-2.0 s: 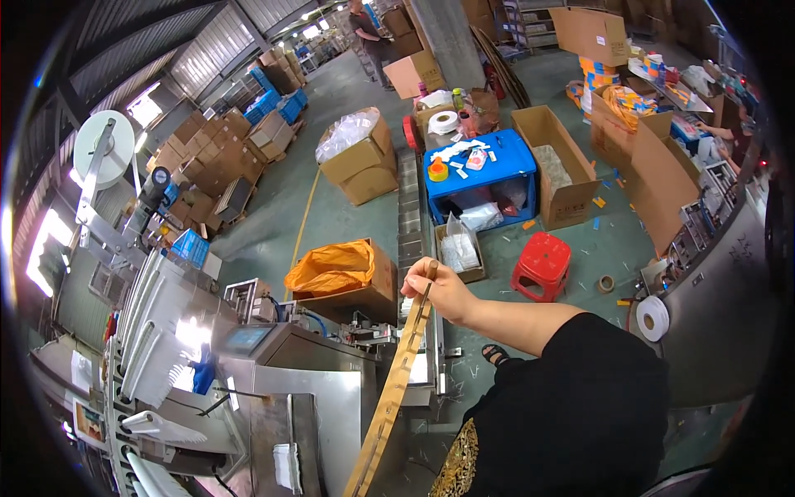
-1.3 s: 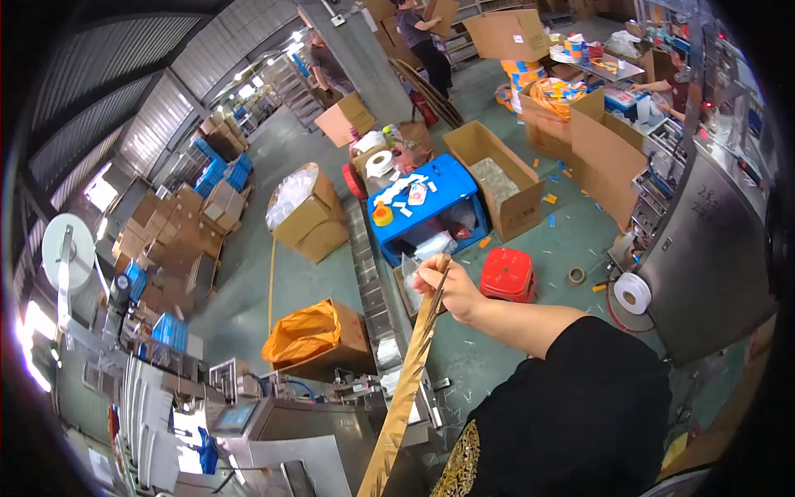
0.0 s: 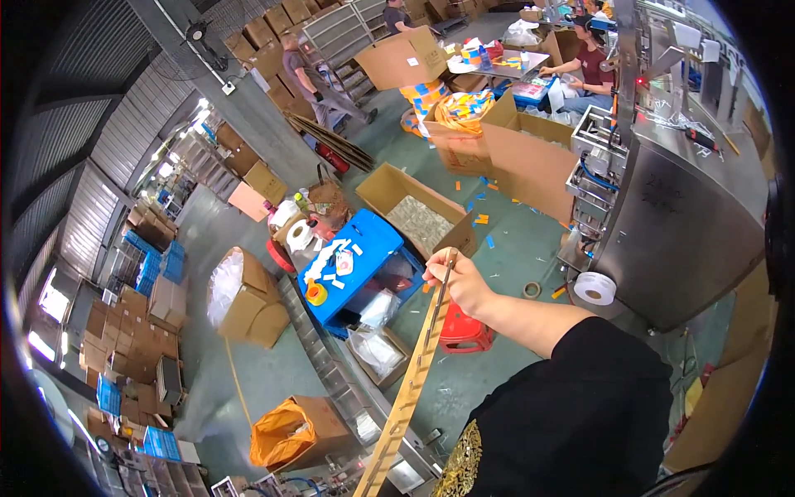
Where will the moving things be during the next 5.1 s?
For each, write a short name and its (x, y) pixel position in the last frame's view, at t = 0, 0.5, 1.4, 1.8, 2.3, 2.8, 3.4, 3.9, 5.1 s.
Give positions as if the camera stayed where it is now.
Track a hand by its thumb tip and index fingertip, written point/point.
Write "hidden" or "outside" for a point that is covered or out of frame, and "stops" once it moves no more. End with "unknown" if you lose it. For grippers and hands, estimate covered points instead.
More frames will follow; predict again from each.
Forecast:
empty wooden peg rack: (410, 388) (412, 392) (418, 389) (422, 391) (433, 414) (446, 427) (452, 424) (438, 422) (441, 430)
left hand: outside outside outside/(338, 495) outside outside outside outside outside/(379, 481) (412, 482)/(404, 469)

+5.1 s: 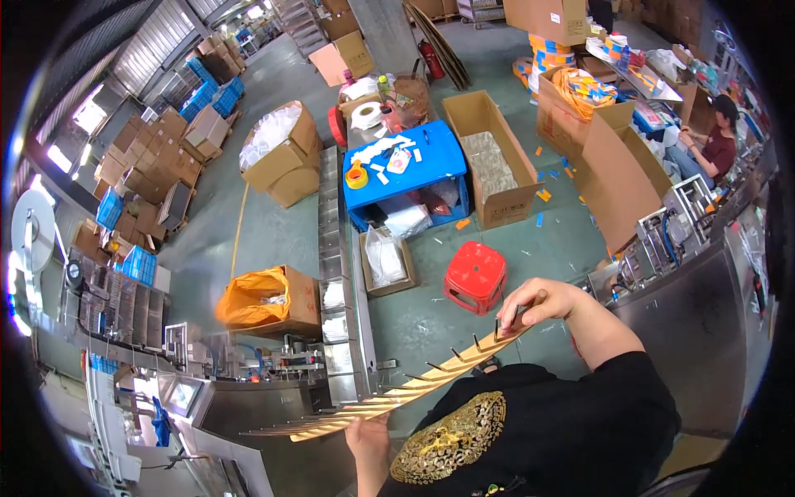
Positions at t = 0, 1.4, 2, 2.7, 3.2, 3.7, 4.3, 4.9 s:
empty wooden peg rack: (416, 386) (412, 393) (320, 491) outside hidden hidden hidden hidden
left hand: (358, 417)/(357, 400) (358, 425)/(353, 408) (320, 494)/(314, 477) outside outside outside outside outside
right hand: (525, 325)/(512, 325) (534, 318)/(517, 322) (389, 389)/(381, 391) outside outside unknown

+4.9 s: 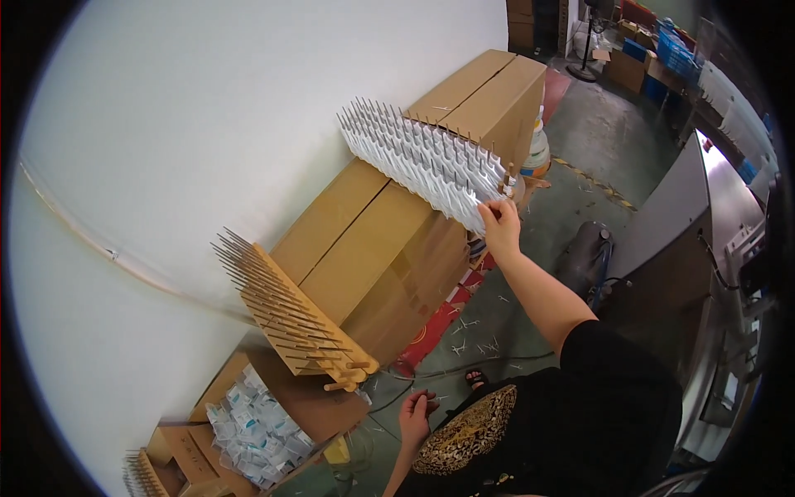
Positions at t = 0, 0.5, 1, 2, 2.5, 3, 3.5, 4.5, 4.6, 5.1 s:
wooden peg rack loaded with white pieces: (414, 176) (416, 186) (465, 283) (590, 492) (661, 492) hidden hidden (748, 355) (748, 355) hidden
left hand: (423, 397)/(426, 391) (425, 402)/(429, 395) (420, 428)/(414, 410) (542, 380)/(540, 367) (626, 438)/(623, 388) (648, 481)/(674, 401) unknown
right hand: (484, 208)/(491, 207) (482, 223)/(484, 230) (558, 336)/(555, 333) unknown

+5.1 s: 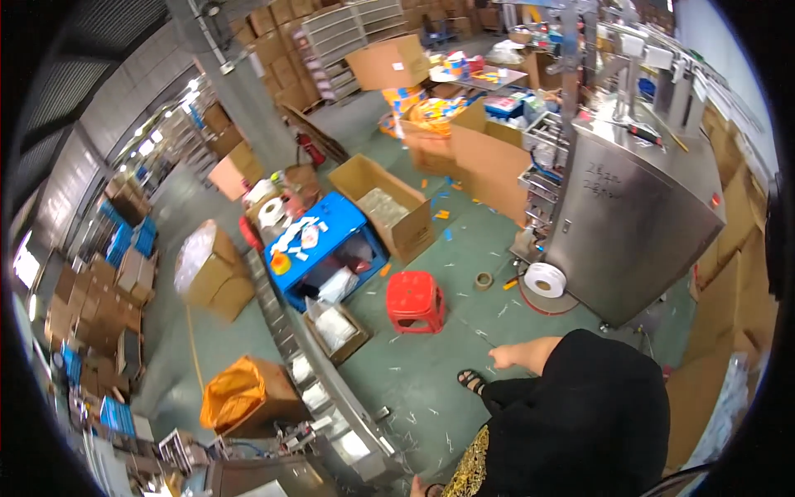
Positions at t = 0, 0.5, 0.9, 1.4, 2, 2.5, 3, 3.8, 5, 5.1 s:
left hand: (388, 473)/(376, 465) (380, 288)/(378, 289) (301, 163)/(312, 173) (211, 180)/(220, 200) (237, 138)/(243, 151) (294, 79)/(299, 88) (294, 78)/(293, 80) (296, 264)/(291, 267) (310, 264)/(303, 267) (312, 264)/(305, 266)
right hand: (496, 368)/(491, 356) (505, 304)/(505, 296) (496, 283)/(499, 278) (449, 261)/(451, 259) (437, 250)/(439, 249) (427, 186)/(428, 186) (429, 189)/(431, 190) (344, 205)/(346, 207) (341, 222)/(343, 223) (342, 223)/(343, 224)

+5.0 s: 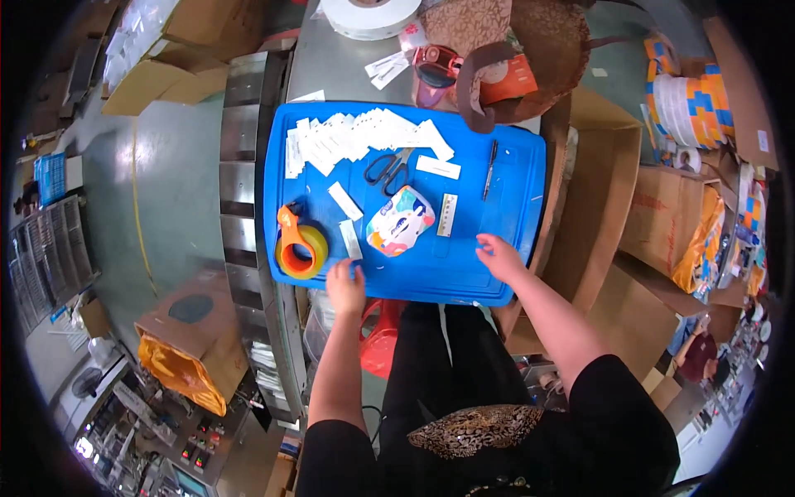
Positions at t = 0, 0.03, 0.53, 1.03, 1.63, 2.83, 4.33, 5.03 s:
bunch of white paper sachets: (363, 133) (363, 133) (363, 133) (363, 133) (354, 135) (363, 138) (394, 156) (489, 174)
single white sachet: (350, 240) (350, 240) (342, 239) (335, 198) (284, 159) hidden hidden hidden
left hand: (352, 264)/(335, 256) (355, 263)/(339, 255) (353, 242)/(345, 248) (350, 204)/(330, 208) (294, 166)/(291, 168) (345, 139)/(330, 141) (385, 158)/(389, 151) (354, 167)/(340, 160)
right hand: (477, 250)/(479, 235) (475, 251)/(476, 236) (453, 215)/(457, 205) (433, 178)/(444, 143) (438, 168)/(447, 151) (387, 150)/(390, 132) (395, 179)/(405, 151) (502, 163)/(492, 157)

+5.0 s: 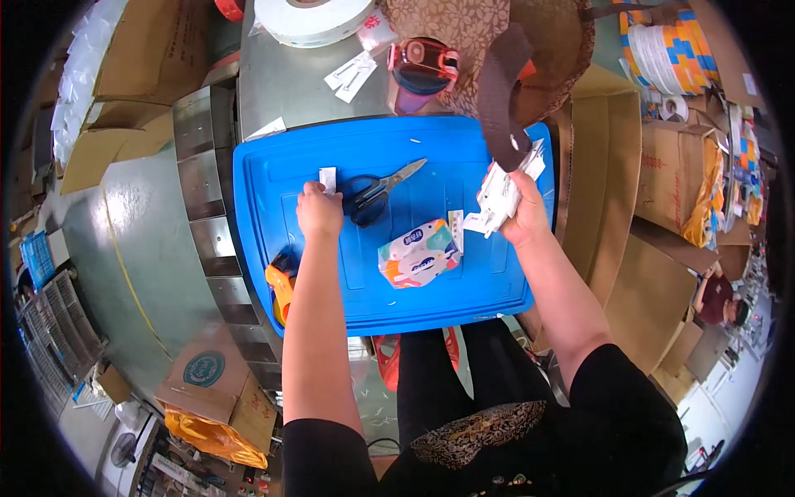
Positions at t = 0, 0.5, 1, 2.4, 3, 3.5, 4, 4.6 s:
bunch of white paper sachets: (507, 189) (518, 200) (514, 220) (508, 242) (497, 244) (493, 246) (494, 242) (478, 255)
single white sachet: (328, 181) (323, 194) (491, 290) hidden hidden hidden hidden hidden
few white sachets: (350, 76) (350, 76) (350, 76) (350, 76) (350, 76) (355, 70) (321, 82) (446, 256)
left hand: (338, 195)/(321, 190) (328, 213)/(316, 209) (471, 278)/(473, 262) (315, 155)/(302, 135) (268, 139)/(259, 132) (352, 87)/(338, 68) (321, 103)/(308, 92) (448, 271)/(448, 255)
right hand: (515, 168)/(500, 160) (532, 184)/(514, 178) (529, 207)/(513, 197) (505, 247)/(512, 218) (494, 246)/(507, 226) (492, 252)/(508, 225) (487, 246)/(509, 218) (479, 273)/(496, 229)

